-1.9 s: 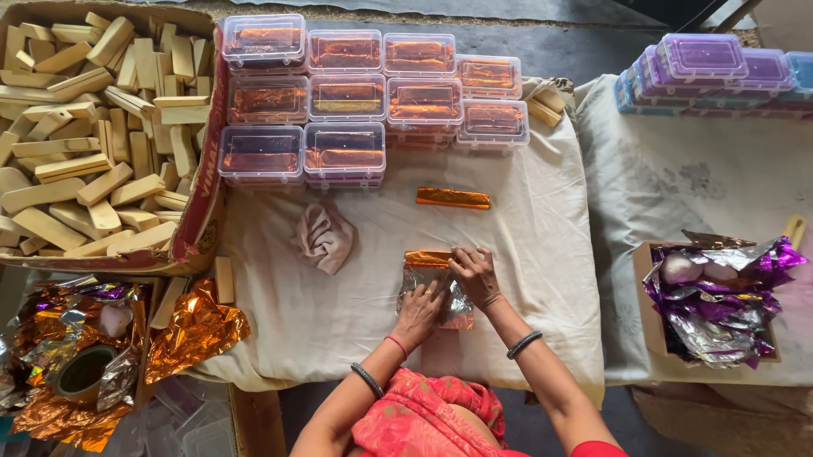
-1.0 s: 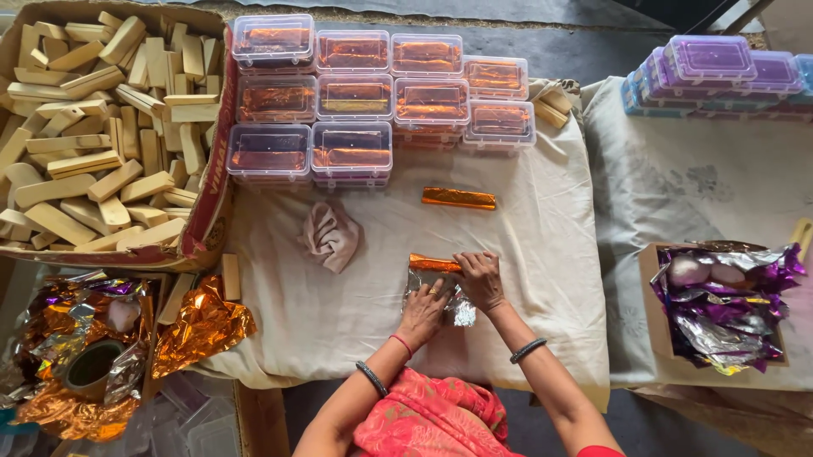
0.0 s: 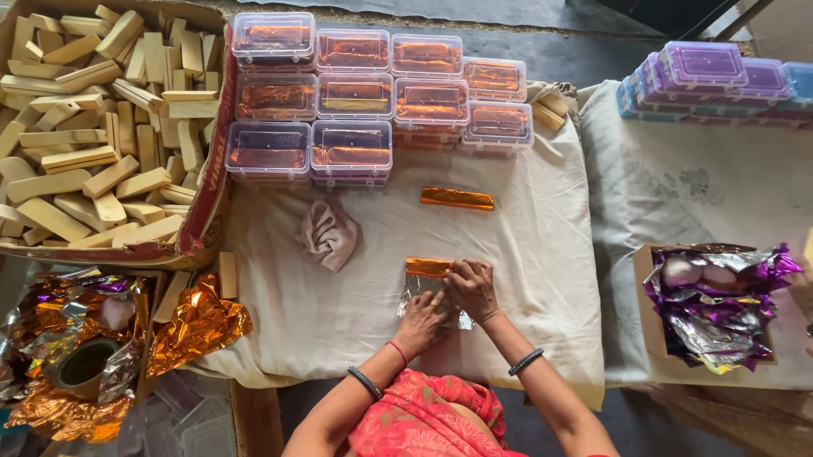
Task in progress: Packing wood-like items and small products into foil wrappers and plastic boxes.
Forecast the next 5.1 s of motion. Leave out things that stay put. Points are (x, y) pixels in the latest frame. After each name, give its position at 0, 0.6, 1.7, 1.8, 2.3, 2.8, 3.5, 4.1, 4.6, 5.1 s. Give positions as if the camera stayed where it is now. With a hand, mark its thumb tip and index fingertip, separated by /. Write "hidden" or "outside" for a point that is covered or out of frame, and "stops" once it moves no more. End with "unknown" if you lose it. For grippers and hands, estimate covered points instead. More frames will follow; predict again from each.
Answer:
left hand: (449, 330)/(458, 309) (450, 333)/(458, 308) (446, 334)/(455, 301) (446, 334)/(455, 301) (448, 333)/(456, 301) (422, 269)/(427, 257) (418, 268)/(424, 257) (429, 320)/(436, 306) (431, 326)/(437, 302) (438, 313)/(437, 290)
right hand: (445, 280)/(447, 273) (446, 279)/(449, 259) (448, 271)/(449, 253) (450, 272)/(450, 256) (451, 270)/(452, 256) (455, 273)/(451, 257) (444, 271)/(441, 257) (442, 281)/(443, 270) (447, 284)/(444, 278) (447, 262)/(448, 253)

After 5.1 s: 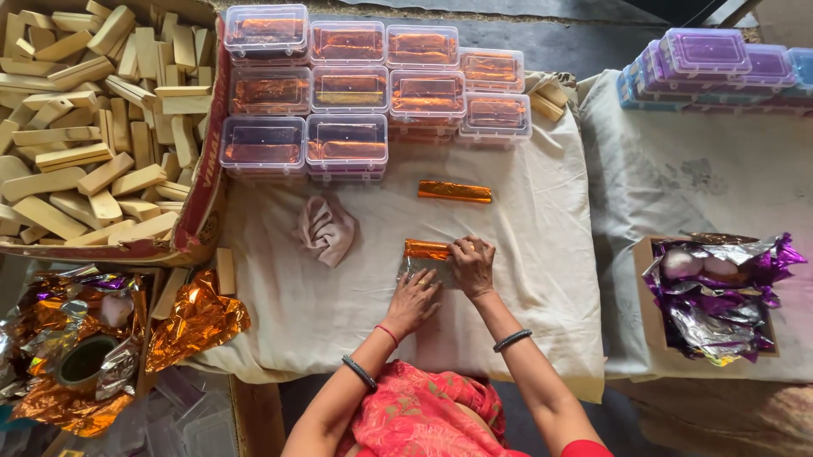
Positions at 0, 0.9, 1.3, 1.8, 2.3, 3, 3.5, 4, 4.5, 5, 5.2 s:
orange and silver foil wrapper: (437, 256) (435, 265) (436, 270) (436, 271) (439, 268) (443, 268) (437, 272) (435, 277) (446, 248) (455, 211) (456, 211)
left hand: (439, 306)/(438, 283) (438, 310)/(439, 284) (436, 312)/(438, 288) (431, 312)/(434, 294) (436, 277)/(432, 244) (424, 268)/(424, 260) (420, 277)/(424, 264) (419, 286)/(420, 267) (414, 307)/(418, 284) stops
right hand: (448, 255)/(449, 246) (452, 268)/(450, 253) (447, 285)/(446, 272) (446, 279)/(446, 268) (448, 276)/(449, 262) (451, 279)/(461, 261) (456, 283)/(453, 269) (454, 293)/(450, 281) (461, 263)/(464, 245) (466, 222)/(471, 206) (466, 223)/(474, 203)

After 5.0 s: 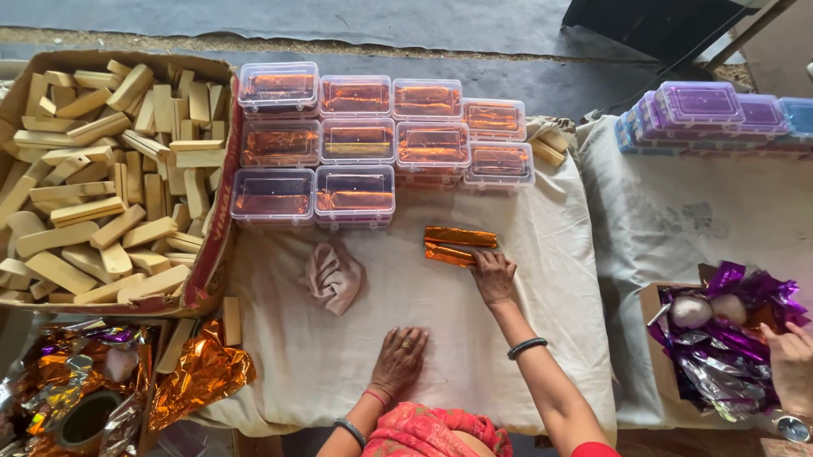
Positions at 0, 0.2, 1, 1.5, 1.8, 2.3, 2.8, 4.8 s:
left hand: (420, 356)/(424, 332) (420, 356)/(424, 332) (421, 373)/(415, 345) (423, 379)/(415, 349) (423, 377)/(416, 349) (425, 376)/(417, 349) (402, 399)/(401, 385) unknown
right hand: (469, 266)/(474, 250) (469, 267)/(477, 247) (457, 265)/(451, 247) (431, 260)/(423, 246) (456, 309)/(452, 289) (517, 313)/(519, 294) (512, 316)/(521, 297) (498, 327)/(509, 310)

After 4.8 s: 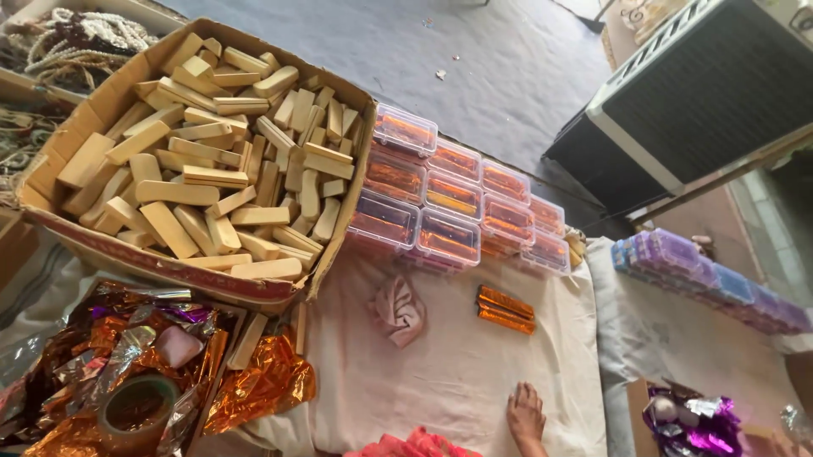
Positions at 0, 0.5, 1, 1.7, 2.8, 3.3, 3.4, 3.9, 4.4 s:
pale pink wiping cloth: (399, 311) (399, 311) (399, 311) (399, 311) (393, 312) (470, 353) (459, 370) (472, 363) (545, 402)
empty clear plastic box: hidden hidden (159, 346) (465, 357) (457, 360) (455, 358) (455, 356) (451, 357) (483, 346)
right hand: (511, 392)/(521, 379) (511, 391)/(521, 378) (508, 388)/(520, 375) (511, 389)/(518, 371) (399, 318)/(385, 308) (462, 373)/(471, 344) (457, 390)/(459, 359) (471, 383)/(463, 363) (549, 404)/(552, 385)

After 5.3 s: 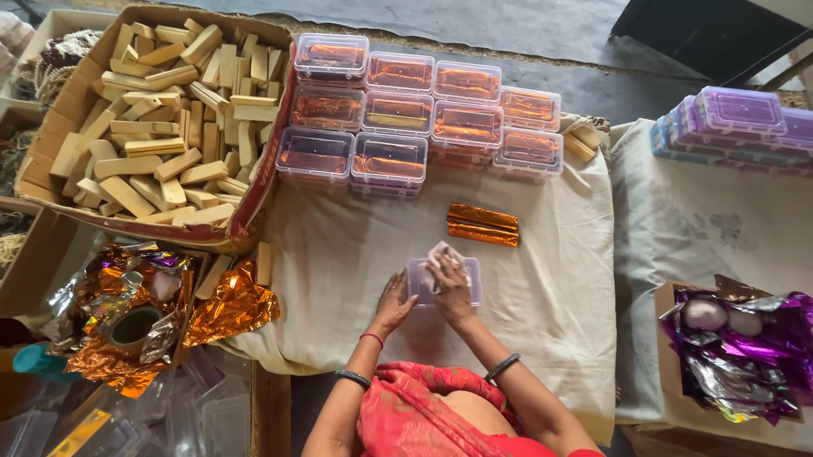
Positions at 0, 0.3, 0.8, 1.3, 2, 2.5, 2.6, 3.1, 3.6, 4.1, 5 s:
pale pink wiping cloth: (442, 264) (413, 278) (471, 274) (438, 275) (427, 274) (478, 286) (474, 273) (435, 284) (482, 283) (508, 292) (489, 275)
empty clear plastic box: (445, 282) (442, 281) (449, 277) (446, 278) (447, 278) (449, 279) (449, 279) (450, 277) (451, 275) (460, 286) (461, 295)
left hand: (419, 298)/(405, 268) (423, 312)/(407, 274) (426, 313)/(409, 275) (417, 296)/(406, 271) (415, 296)/(406, 273) (418, 295)/(409, 272) (418, 295)/(409, 273) (416, 295)/(409, 270) (419, 288)/(410, 265) (434, 297)/(426, 267) (440, 302)/(431, 269)
right hand: (435, 280)/(430, 262) (417, 295)/(402, 279) (463, 294)/(459, 273) (441, 297)/(429, 279) (427, 295)/(413, 274) (477, 300)/(469, 289) (470, 284)/(468, 275) (434, 305)/(423, 289) (478, 291)/(486, 267) (499, 294)/(507, 274) (489, 288)/(480, 271)

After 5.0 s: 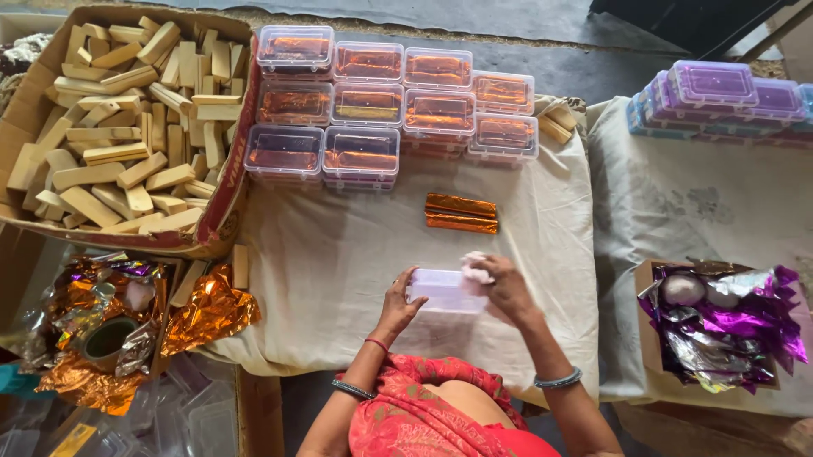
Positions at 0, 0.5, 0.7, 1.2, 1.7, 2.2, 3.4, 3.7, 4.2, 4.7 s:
pale pink wiping cloth: (476, 270) (489, 285) (486, 294) (488, 283) (457, 300) (471, 288) (505, 293) stops
empty clear plastic box: (448, 291) (446, 284) (445, 280) (444, 272) (441, 268) (446, 272) (442, 295) (432, 299) (431, 282) (443, 293)
left hand: (428, 299)/(417, 266) (424, 290)/(405, 260) (424, 284)/(403, 258) (421, 278)/(414, 280) (421, 277)/(415, 281) (425, 278)/(437, 279) (421, 280)/(426, 271) (422, 270)/(429, 263) (431, 311)/(408, 252) (407, 315)/(398, 260)
right hand: (477, 284)/(467, 267) (491, 278)/(483, 259) (488, 293)/(484, 275) (490, 285)/(493, 261) (460, 311)/(452, 287) (473, 295)/(466, 270) (466, 327)/(450, 267) (448, 333)/(428, 270) (437, 320)/(438, 262) (450, 275)/(451, 265)

